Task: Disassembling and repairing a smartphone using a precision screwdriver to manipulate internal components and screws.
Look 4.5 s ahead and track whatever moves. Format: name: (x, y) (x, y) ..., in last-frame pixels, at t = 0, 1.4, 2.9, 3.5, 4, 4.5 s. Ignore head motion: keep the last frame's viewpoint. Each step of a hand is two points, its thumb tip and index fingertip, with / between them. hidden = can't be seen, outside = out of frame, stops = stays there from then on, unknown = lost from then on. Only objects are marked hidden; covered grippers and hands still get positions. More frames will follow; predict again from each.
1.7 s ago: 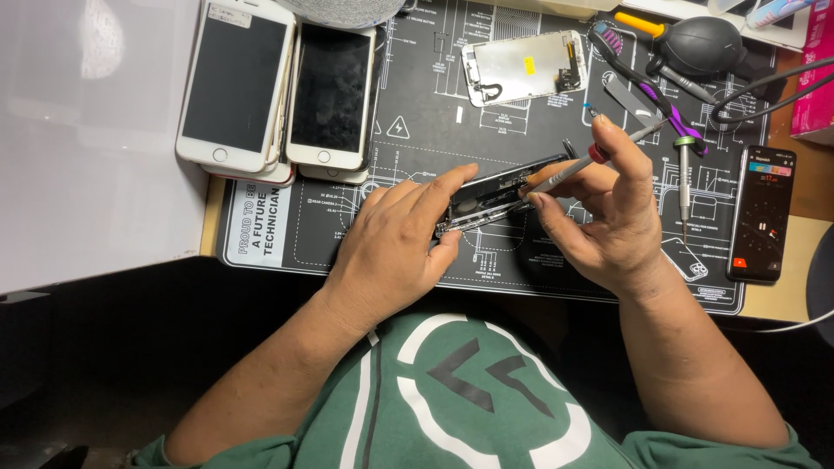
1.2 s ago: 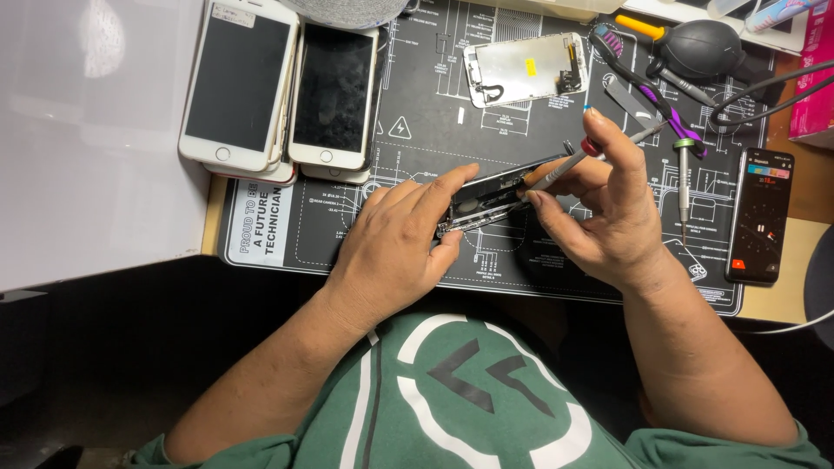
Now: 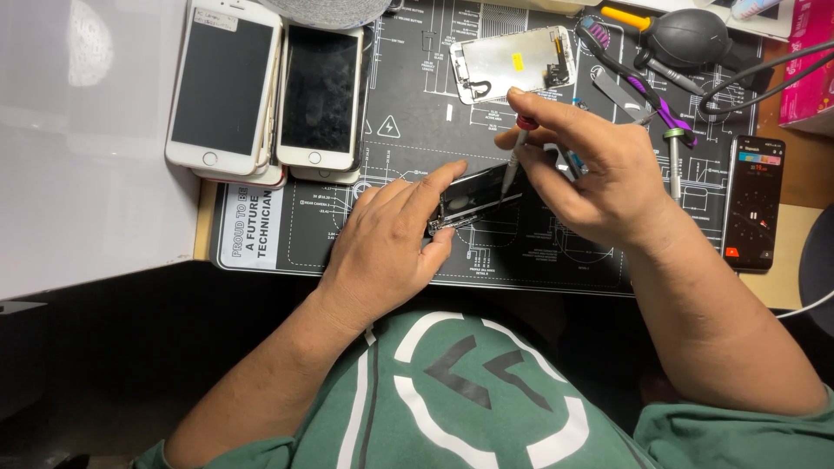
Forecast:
silver precision screwdriver with red cap: (515, 156) (516, 157) (679, 78) outside outside outside
opened black phone chassis: (477, 195) (477, 193) (501, 198) stops
left hand: (444, 231)/(461, 167) (447, 232)/(459, 165) (478, 243)/(474, 158) (480, 236)/(478, 151) stops
right hand: (527, 151)/(514, 97) (512, 162)/(511, 104) (620, 75)/(616, 50) outside outside outside

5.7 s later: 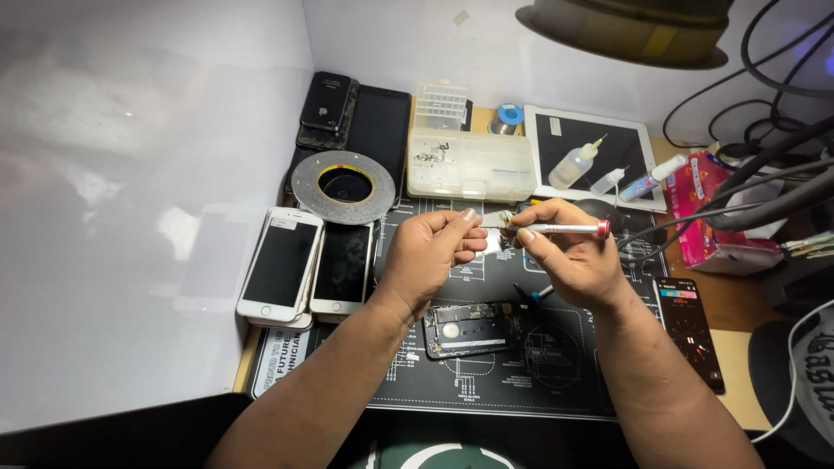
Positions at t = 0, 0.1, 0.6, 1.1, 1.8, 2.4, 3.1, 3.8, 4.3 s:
silver precision screwdriver with red cap: (554, 228) (557, 231) (562, 235) (575, 243) (568, 215) (548, 230) (555, 233) (558, 233) (588, 321)
left hand: (474, 212)/(481, 222) (482, 215)/(486, 225) (489, 225)/(491, 231) (453, 140)/(454, 151) (483, 216)/(510, 198) (508, 244)/(510, 231) (509, 243)/(509, 237) (511, 247)/(505, 235) (503, 329)/(508, 327)
right hand: (518, 232)/(510, 221) (525, 235)/(517, 225) (532, 240)/(524, 229) (545, 243)/(537, 233) (552, 212)/(539, 211) (542, 226)/(527, 228) (544, 228)/(533, 230) (546, 228)/(535, 230) (560, 313)/(552, 311)

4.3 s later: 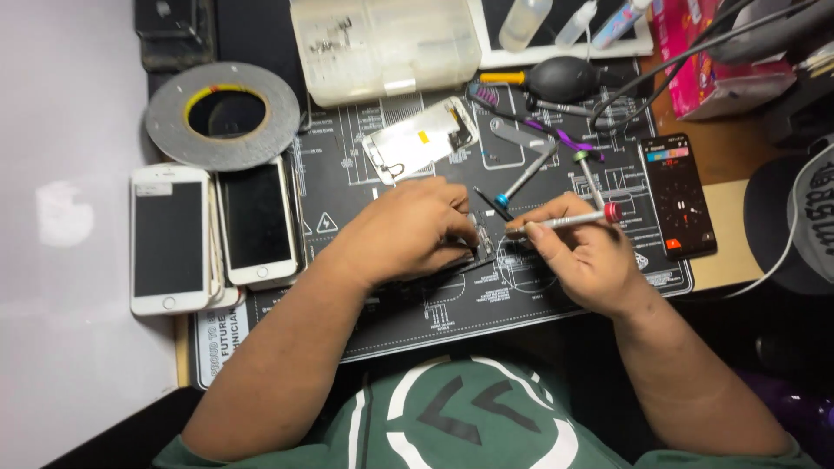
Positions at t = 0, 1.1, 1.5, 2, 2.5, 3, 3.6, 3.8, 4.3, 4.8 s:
silver precision screwdriver with red cap: (563, 221) (537, 250) (543, 240) (546, 233) (548, 227) (553, 232) (554, 230) (553, 231) (554, 229) (561, 228)
left hand: (465, 251)/(470, 246) (463, 253)/(475, 252) (467, 256)/(473, 250) (477, 257)/(475, 247) (482, 257)/(474, 248) (479, 251)/(476, 244) stops
right hand: (528, 219)/(520, 217) (502, 255)/(499, 250) (516, 246)/(512, 243) (519, 236)/(516, 230) (522, 232)/(517, 228) (523, 237)/(520, 231) (526, 234)/(523, 227) (525, 235)/(522, 228) (527, 232)/(521, 225) (532, 230)/(527, 224)

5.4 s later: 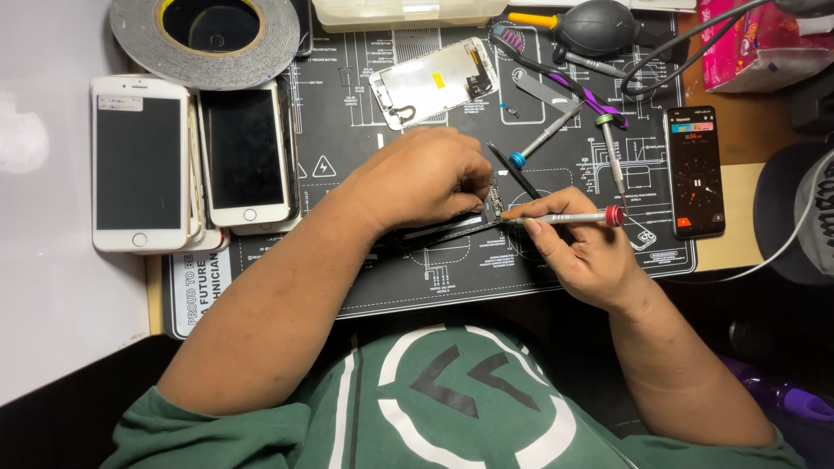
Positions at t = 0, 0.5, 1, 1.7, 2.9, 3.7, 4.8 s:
silver precision screwdriver with red cap: (564, 219) (562, 218) (561, 217) (559, 218) (527, 216) stops
right hand: (521, 220)/(520, 213) (520, 218)/(517, 215) (521, 216)/(518, 211) (520, 219)/(518, 212) (521, 220)/(524, 191) (529, 218)/(544, 195) (532, 224)/(545, 190)

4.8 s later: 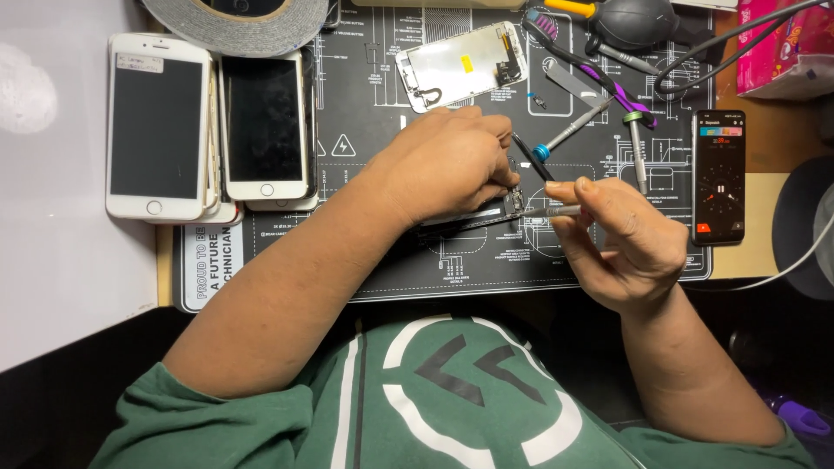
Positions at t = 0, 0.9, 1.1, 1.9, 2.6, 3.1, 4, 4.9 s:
silver precision screwdriver with red cap: (560, 211) (639, 199) (627, 208) (600, 191) (609, 199) (626, 200) (623, 199) (674, 15)
opened black phone chassis: (467, 216) (472, 202) (488, 199) (498, 196) (499, 199) (498, 199) (496, 199) (469, 182)
left hand: (508, 191)/(506, 188) (487, 182)/(464, 162) (488, 244)/(475, 167) (486, 243)/(496, 172) (485, 245)/(495, 173) (489, 241)/(492, 169) (490, 239)/(493, 170) (487, 176)/(487, 136)
right hand: (560, 217)/(580, 182) (626, 198)/(633, 187) (612, 208)/(620, 199) (589, 193)/(595, 181) (590, 199)/(595, 189) (620, 201)/(625, 189) (591, 204)/(609, 184) (636, 19)/outside

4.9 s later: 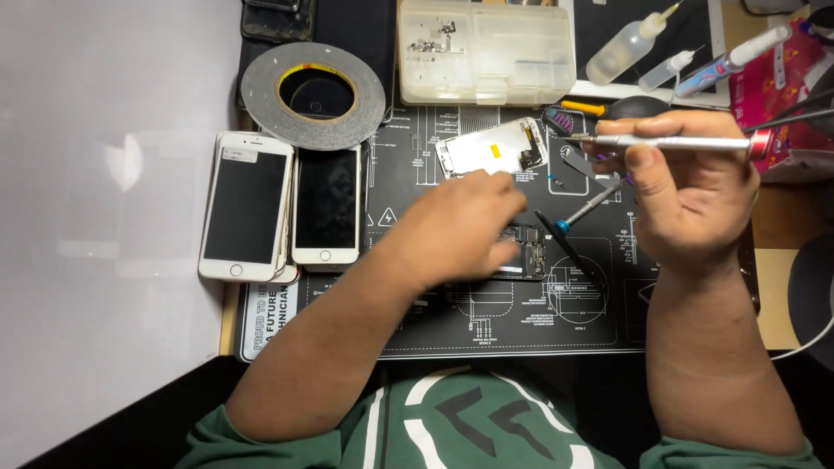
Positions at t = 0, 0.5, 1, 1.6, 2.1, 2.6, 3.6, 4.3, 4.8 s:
silver precision screwdriver with red cap: (665, 142) (657, 130) (629, 137) (610, 149) (586, 158) (583, 162) (594, 151) outside outside
left hand: (512, 249)/(511, 215) (490, 157)/(481, 140) (437, 15)/outside (500, 190)/(498, 183) (490, 214)/(490, 204) (497, 232)/(486, 218) (452, 224)/(475, 222) (448, 233)/(474, 226) (455, 235)/(473, 226)
right hand: (635, 143)/(647, 126) (637, 123)/(637, 120) (607, 140)/(604, 132) (583, 155)/(578, 146) (568, 162)/(567, 151) (557, 172)/(560, 158) (564, 165)/(563, 136) outside (446, 8)/(439, 5)

